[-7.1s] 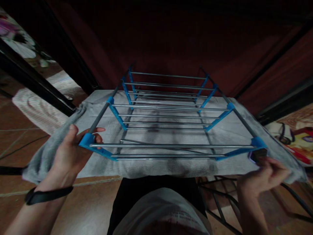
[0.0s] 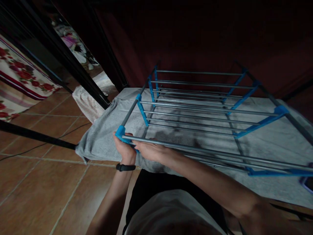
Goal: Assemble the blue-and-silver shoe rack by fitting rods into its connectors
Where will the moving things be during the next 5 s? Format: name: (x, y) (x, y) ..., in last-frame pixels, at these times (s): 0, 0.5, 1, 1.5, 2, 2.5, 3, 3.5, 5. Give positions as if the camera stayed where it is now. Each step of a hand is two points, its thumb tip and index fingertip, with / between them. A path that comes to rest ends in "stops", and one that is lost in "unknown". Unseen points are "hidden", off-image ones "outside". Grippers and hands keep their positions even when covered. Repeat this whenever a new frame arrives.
blue-and-silver shoe rack: (196, 121) (193, 120) (185, 115) (187, 114) (186, 113) (187, 113) (186, 113) (185, 114) (189, 119)
silver metal rod: (196, 155) (195, 154) (190, 152) (187, 153) (185, 155) (182, 152) (182, 153) stops
right hand: (133, 149)/(128, 146) (140, 154)/(134, 148) (223, 177)/(218, 173) (254, 180)/(257, 173) (251, 177)/(250, 173) (251, 178)/(247, 171) (249, 175)/(245, 170) (248, 175)/(244, 170) (241, 177)/(241, 175)

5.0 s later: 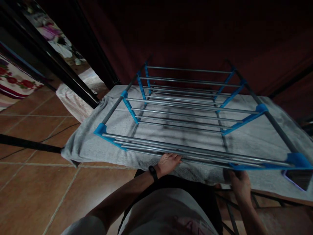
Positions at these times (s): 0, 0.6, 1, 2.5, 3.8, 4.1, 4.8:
blue-and-silver shoe rack: (182, 117) (178, 112) (177, 110) (181, 109) stops
left hand: (181, 163)/(180, 161) (187, 166)/(196, 161) (216, 158)/(217, 158) (244, 167)/(243, 161) (244, 167)/(242, 165) (245, 167)/(245, 165) (245, 167)/(246, 164)
right hand: (230, 172)/(230, 170) (231, 170)/(232, 166) (234, 167)/(232, 163) (241, 168)/(239, 164) stops

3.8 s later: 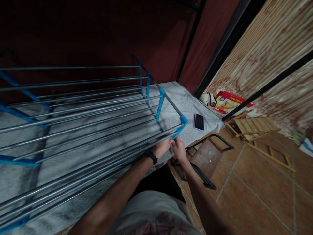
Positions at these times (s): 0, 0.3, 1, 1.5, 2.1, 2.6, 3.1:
blue-and-silver shoe rack: (100, 119) (101, 119) (102, 120) (108, 121) (103, 129) (106, 129) (105, 127)
silver metal rod: (117, 164) (119, 164) (122, 163) (122, 162) stops
left hand: (173, 140)/(172, 139) (173, 140)/(173, 138) (173, 140)/(173, 137) (152, 157)/(157, 148) outside (31, 227)/(29, 222) (31, 226)/(31, 224)
right hand: (172, 141)/(171, 139) (173, 142)/(171, 138) (173, 142)/(171, 138) (172, 143)/(173, 140) (144, 176)/(140, 170) (130, 172)/(128, 170) (132, 171)/(130, 170)

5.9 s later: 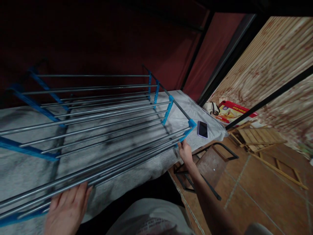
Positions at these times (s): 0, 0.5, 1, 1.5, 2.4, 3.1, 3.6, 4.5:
blue-and-silver shoe rack: (115, 121) (118, 125) (121, 130) (111, 124) (117, 123) stops

